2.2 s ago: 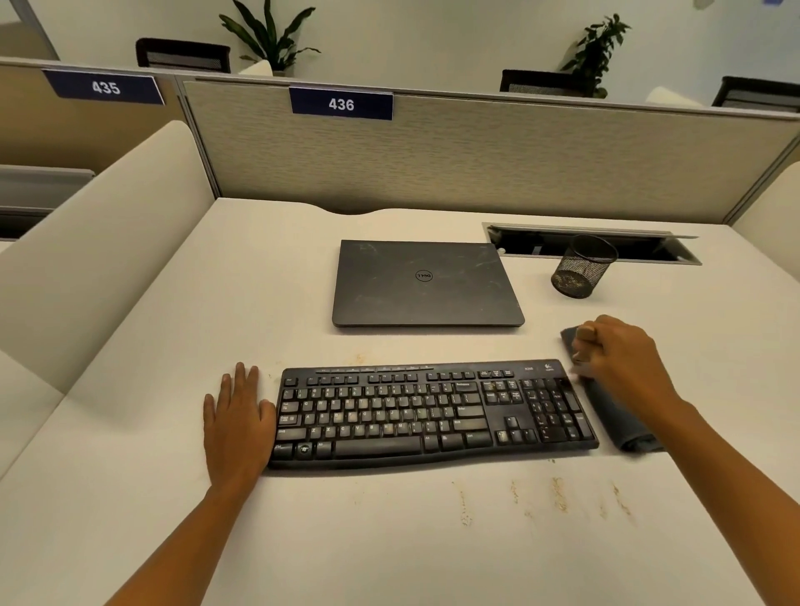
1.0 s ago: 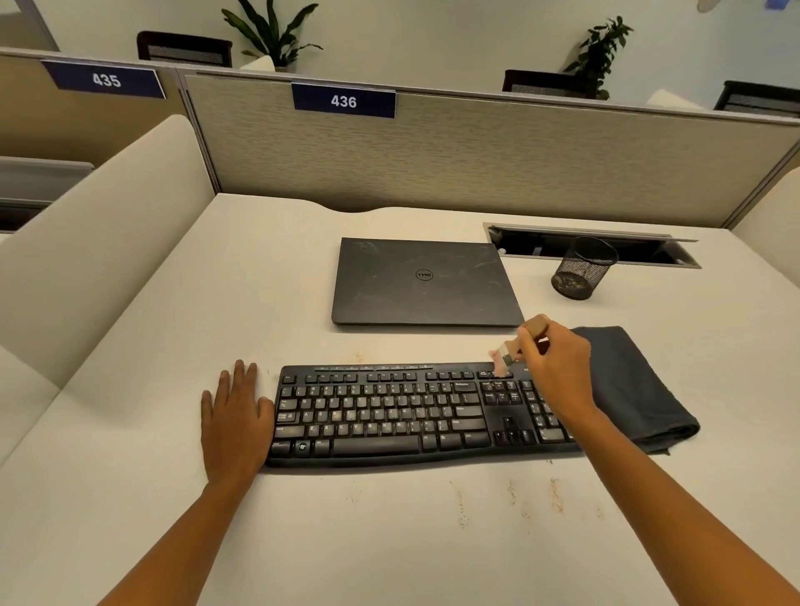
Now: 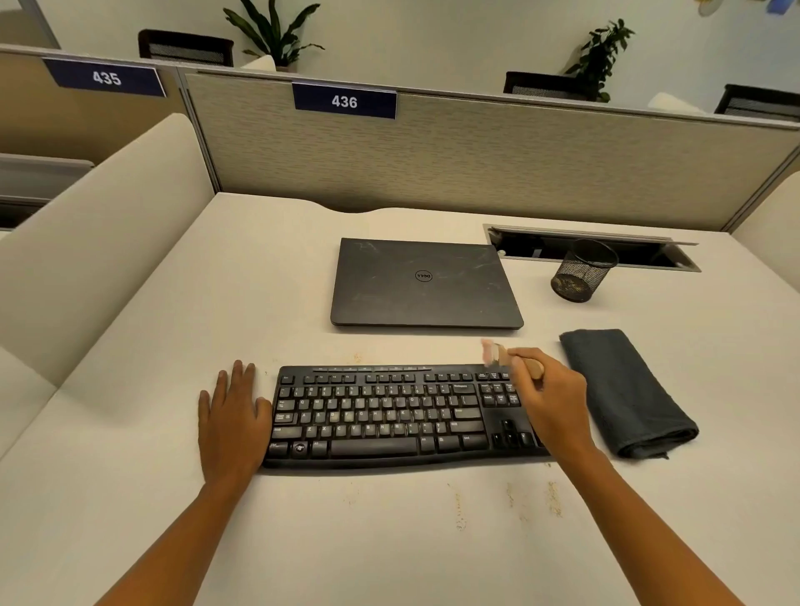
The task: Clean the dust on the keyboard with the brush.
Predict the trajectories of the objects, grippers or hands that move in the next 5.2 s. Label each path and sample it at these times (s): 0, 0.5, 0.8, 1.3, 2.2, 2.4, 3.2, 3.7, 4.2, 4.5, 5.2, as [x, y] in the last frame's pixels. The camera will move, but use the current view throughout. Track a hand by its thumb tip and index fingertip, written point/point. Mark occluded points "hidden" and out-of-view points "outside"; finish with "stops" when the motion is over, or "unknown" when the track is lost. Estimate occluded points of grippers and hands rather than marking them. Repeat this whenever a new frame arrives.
small wooden-handled brush with pink bristles: [511, 359] [514, 380] [502, 362] [503, 355] [499, 385] [483, 368] [470, 367] [469, 369] [456, 365] [454, 372] [456, 381]
right hand: [518, 359]/[511, 353] [519, 379]/[509, 374] [510, 366]/[503, 354] [514, 367]/[509, 355] [504, 383]/[497, 377] [489, 374]/[485, 359] [475, 371]/[470, 356] [476, 373]/[472, 355] [464, 373]/[458, 348] [460, 377]/[455, 354] [462, 384]/[454, 366]

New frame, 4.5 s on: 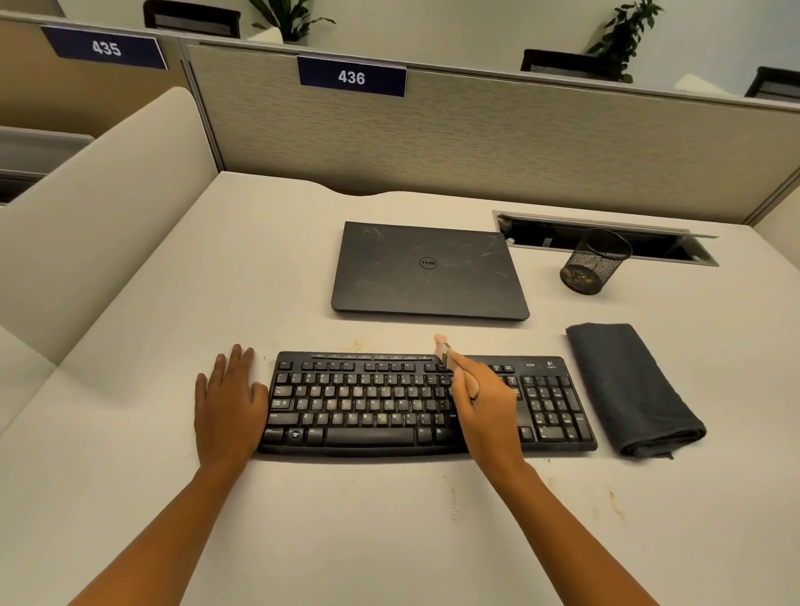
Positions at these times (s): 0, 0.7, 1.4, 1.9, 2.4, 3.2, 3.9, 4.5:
small wooden-handled brush with pink bristles: [455, 364] [456, 373] [441, 356] [444, 360] [450, 354] [425, 356] [407, 365] [402, 371]
right hand: [461, 370]/[457, 345] [462, 377]/[455, 358] [447, 366]/[442, 344] [449, 369]/[446, 344] [452, 360]/[448, 340] [436, 350]/[419, 359] [410, 376]/[406, 346] [407, 376]/[395, 353]

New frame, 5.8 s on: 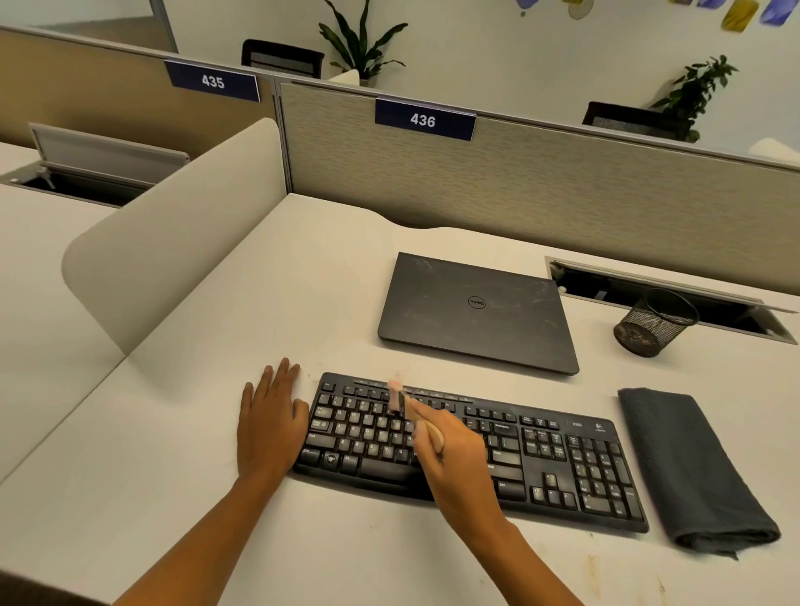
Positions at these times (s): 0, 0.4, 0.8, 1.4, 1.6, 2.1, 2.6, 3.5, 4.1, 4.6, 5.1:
small wooden-handled brush with pink bristles: [414, 412] [398, 408] [395, 409] [395, 394] [386, 396] [374, 380] [356, 404] [381, 378] [344, 381] [345, 375] [339, 398]
right hand: [417, 422]/[407, 388] [403, 417]/[392, 381] [395, 423]/[388, 391] [398, 403]/[385, 375] [389, 399]/[377, 370] [379, 391]/[365, 359] [363, 432]/[350, 404] [382, 391]/[371, 355] [348, 376]/[353, 412] [351, 381]/[334, 376] [337, 395]/[325, 386]

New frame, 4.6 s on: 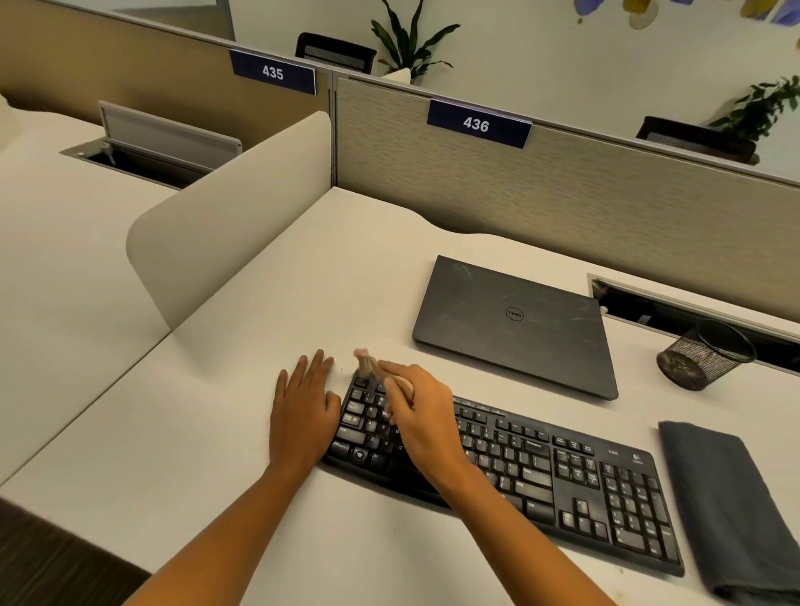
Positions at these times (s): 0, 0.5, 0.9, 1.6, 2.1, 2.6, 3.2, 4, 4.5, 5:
small wooden-handled brush with pink bristles: [384, 375] [376, 397] [379, 385] [369, 395] [389, 389] [389, 380] [401, 386] [418, 392] [426, 410] [516, 425]
left hand: [325, 393]/[327, 359] [325, 394]/[327, 359] [325, 394]/[326, 360] [324, 395]/[327, 361] [326, 393]/[327, 359] [324, 394]/[327, 361] [331, 385]/[328, 357] [343, 384]/[329, 355] stops
right hand: [389, 381]/[373, 375] [375, 394]/[362, 383] [382, 374]/[376, 403] [384, 373]/[368, 401] [395, 357]/[388, 390] [398, 348]/[396, 385] [412, 351]/[411, 387] [421, 366]/[409, 405] [429, 397]/[416, 419] [507, 412]/[499, 425]

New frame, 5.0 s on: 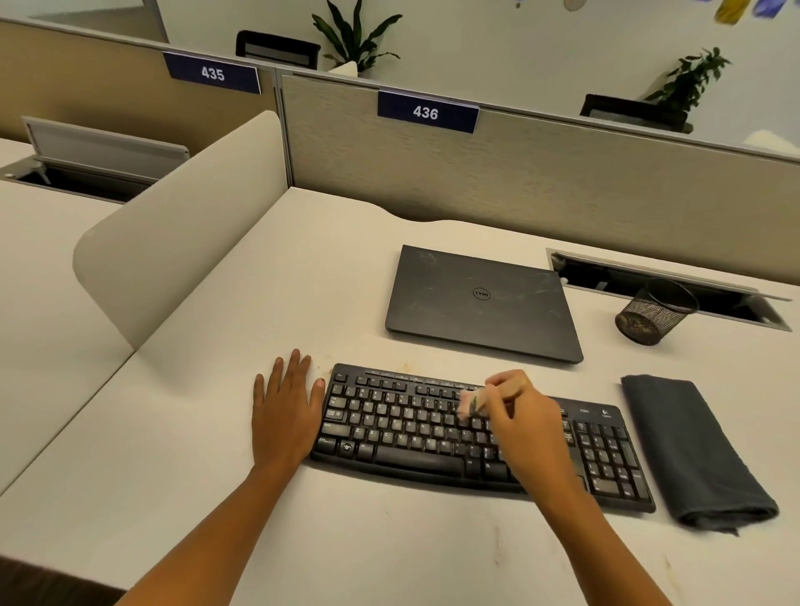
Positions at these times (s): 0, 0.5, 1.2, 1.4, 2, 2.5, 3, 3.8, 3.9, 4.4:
small wooden-handled brush with pink bristles: [490, 396] [487, 392] [445, 419] [441, 418] [443, 408] [444, 434] [470, 407] [461, 406] [468, 429] [482, 426]
right hand: [481, 384]/[474, 398] [493, 373]/[487, 399] [448, 382]/[442, 412] [446, 382]/[439, 413] [453, 382]/[446, 399] [451, 395]/[442, 422] [473, 378]/[464, 407] [471, 383]/[462, 406] [473, 392]/[466, 418] [488, 389]/[479, 418]

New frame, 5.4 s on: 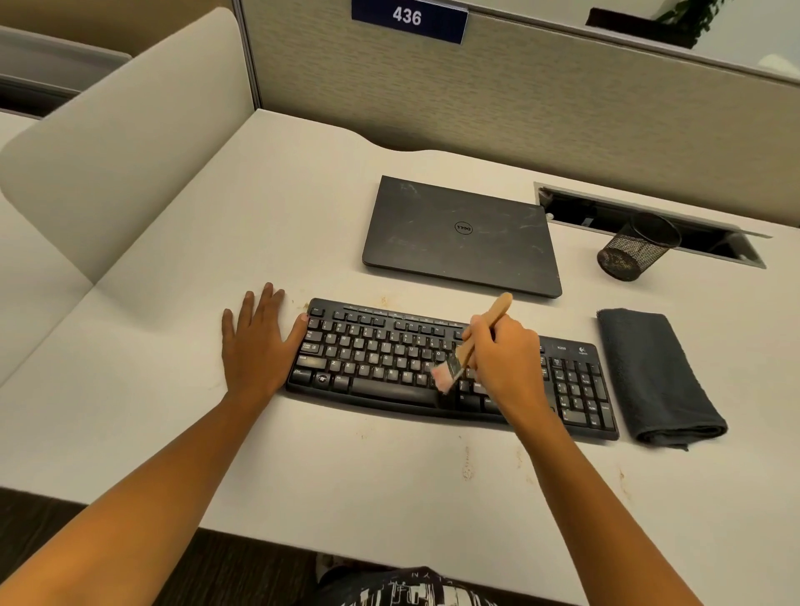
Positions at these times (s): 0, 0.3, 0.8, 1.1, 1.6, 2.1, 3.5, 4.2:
small wooden-handled brush with pink bristles: [470, 345] [465, 346] [480, 338] [466, 340] [460, 332] [477, 332] [474, 381] [464, 374]
right hand: [475, 319]/[466, 347] [469, 327]/[461, 354] [482, 318]/[473, 332] [473, 319]/[463, 345] [467, 312]/[460, 339] [483, 319]/[474, 344] [476, 363]/[469, 395] [470, 359]/[462, 377]

